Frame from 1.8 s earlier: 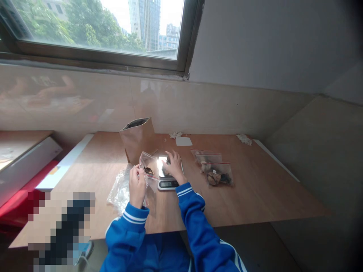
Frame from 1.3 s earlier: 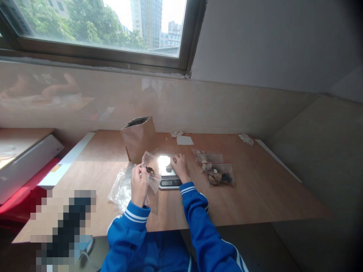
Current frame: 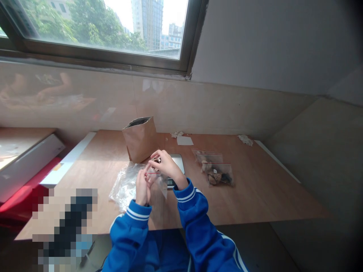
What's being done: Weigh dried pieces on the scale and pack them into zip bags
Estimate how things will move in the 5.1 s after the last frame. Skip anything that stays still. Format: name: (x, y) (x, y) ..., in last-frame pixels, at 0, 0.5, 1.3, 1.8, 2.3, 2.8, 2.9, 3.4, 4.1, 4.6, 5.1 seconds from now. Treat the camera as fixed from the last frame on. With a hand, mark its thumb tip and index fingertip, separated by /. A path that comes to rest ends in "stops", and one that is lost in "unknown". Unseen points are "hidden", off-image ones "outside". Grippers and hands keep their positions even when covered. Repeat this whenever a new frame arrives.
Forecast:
clear zip bag with red seal: (157, 181) (153, 172) (153, 173) (158, 171) (167, 178) (167, 181) (166, 180) (170, 179) (172, 179) (172, 180) (170, 181)
small bunch of dried pieces: (158, 160) (152, 164) (154, 176) (160, 176) (167, 183) (167, 185) (167, 184) (171, 182) (173, 181) (172, 182) (170, 183)
left hand: (146, 167)/(150, 164) (142, 168)/(147, 164) (141, 170)/(145, 173) (148, 173)/(151, 168) (160, 175)/(162, 172) (146, 168)/(146, 171) (147, 166)/(147, 169) (151, 170)/(151, 170) (154, 170)/(154, 170) (156, 170)/(154, 169) (158, 171)/(157, 172)
right hand: (152, 161)/(152, 159) (160, 155)/(156, 155) (165, 165)/(160, 159) (163, 171)/(159, 162) (176, 165)/(170, 160) (182, 169)/(177, 175) (181, 172)/(178, 174) (193, 169)/(185, 171) (189, 169)/(184, 171) (190, 169)/(186, 170) (182, 171)/(180, 171)

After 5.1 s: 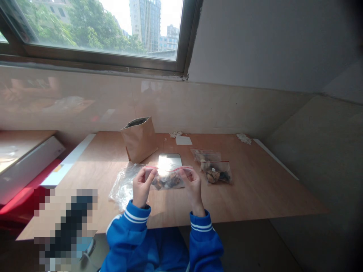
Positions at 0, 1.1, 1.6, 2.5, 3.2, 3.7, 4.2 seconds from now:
clear zip bag with red seal: (168, 179) (167, 182) (167, 183) (162, 181) (158, 177) (178, 175) (222, 184)
small bunch of dried pieces: (168, 181) (167, 184) (167, 185) (163, 183) (158, 180) (180, 177) (223, 187)
left hand: (156, 170)/(156, 171) (161, 174)/(160, 174) (164, 175)/(164, 175) (162, 175)/(162, 175) (144, 166)/(149, 168) (151, 164)/(158, 165) (142, 159)/(132, 152)
right hand: (180, 170)/(178, 170) (176, 173)/(175, 173) (173, 175)/(172, 175) (168, 169)/(164, 177) (173, 168)/(171, 172) (200, 166)/(196, 171) (237, 171)/(236, 175)

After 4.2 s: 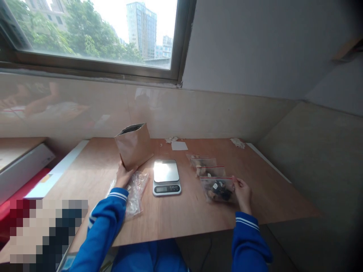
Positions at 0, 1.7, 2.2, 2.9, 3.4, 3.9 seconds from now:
brown paper pouch with red label: (134, 147) (146, 167) (146, 170) (145, 166) (140, 151) (139, 150)
handful of dark dried pieces: hidden hidden hidden hidden (176, 162) (163, 170)

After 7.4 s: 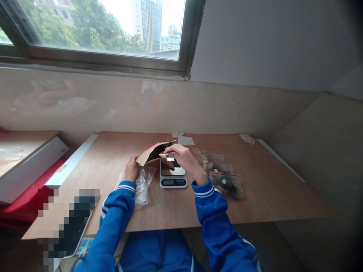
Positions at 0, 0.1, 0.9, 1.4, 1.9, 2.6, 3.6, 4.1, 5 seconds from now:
brown paper pouch with red label: (154, 153) (153, 151) (151, 147) stops
handful of brown dried pieces: (164, 156) (165, 154) (178, 167) (177, 169) stops
right hand: (170, 152)/(164, 155) (173, 150)/(167, 153) (183, 169)/(177, 165) (180, 167)/(179, 167) (157, 168)/(151, 164) (158, 166)/(154, 164) (157, 179)/(154, 178) (153, 192)/(149, 191) (174, 169)/(172, 168)

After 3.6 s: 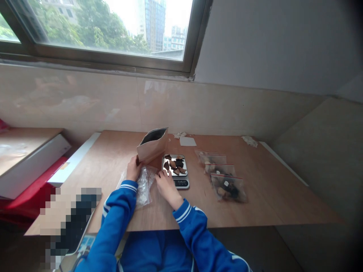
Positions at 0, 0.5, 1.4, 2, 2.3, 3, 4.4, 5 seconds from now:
brown paper pouch with red label: (153, 146) (153, 146) (152, 146) (150, 143) (148, 140) stops
clear zip bag with red seal: hidden hidden hidden (143, 185) (143, 185) (140, 181) (149, 171) (153, 174)
left hand: (143, 162)/(141, 156) (143, 161)/(141, 156) (143, 161)/(141, 156) (142, 161)/(139, 157) (132, 163)/(131, 155) (148, 185)/(144, 190) (147, 166)/(146, 176) (153, 169)/(152, 177)
right hand: (158, 180)/(155, 178) (155, 192)/(151, 191) (176, 170)/(174, 169) (195, 180)/(192, 180) (198, 182)/(195, 181) (189, 184)/(185, 183) (180, 170)/(182, 165) (180, 168)/(181, 169)

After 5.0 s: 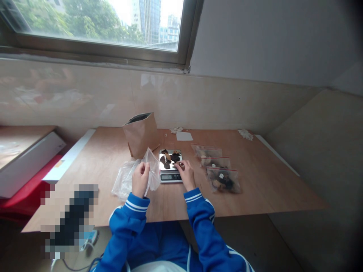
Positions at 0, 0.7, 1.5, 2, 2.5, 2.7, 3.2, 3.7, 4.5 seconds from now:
clear zip bag with red seal: (149, 169) (153, 171) (152, 170) (152, 169) (155, 173) (156, 173) (152, 170) (152, 170) (157, 173)
handful of dark dried pieces: (171, 158) (171, 158) (171, 158) (171, 158) (171, 158) (171, 158) (172, 157) (181, 156) (156, 164)
handful of brown dried pieces: (178, 165) (158, 164) hidden hidden hidden hidden (153, 169) (153, 169) (157, 172)
left hand: (148, 164)/(148, 172) (152, 167)/(154, 163) (147, 166)/(149, 164) (147, 166)/(149, 164) (150, 167)/(151, 163) (149, 167)/(151, 163) (144, 166)/(146, 163) (145, 167)/(147, 163) (150, 168)/(151, 162)
right hand: (176, 163)/(177, 164) (157, 166)/(155, 163) (161, 158)/(161, 155) (165, 146)/(163, 152) (152, 159)/(156, 163) (149, 160)/(151, 156) (166, 160)/(171, 150) (179, 155)/(178, 155) (155, 167)/(154, 158)

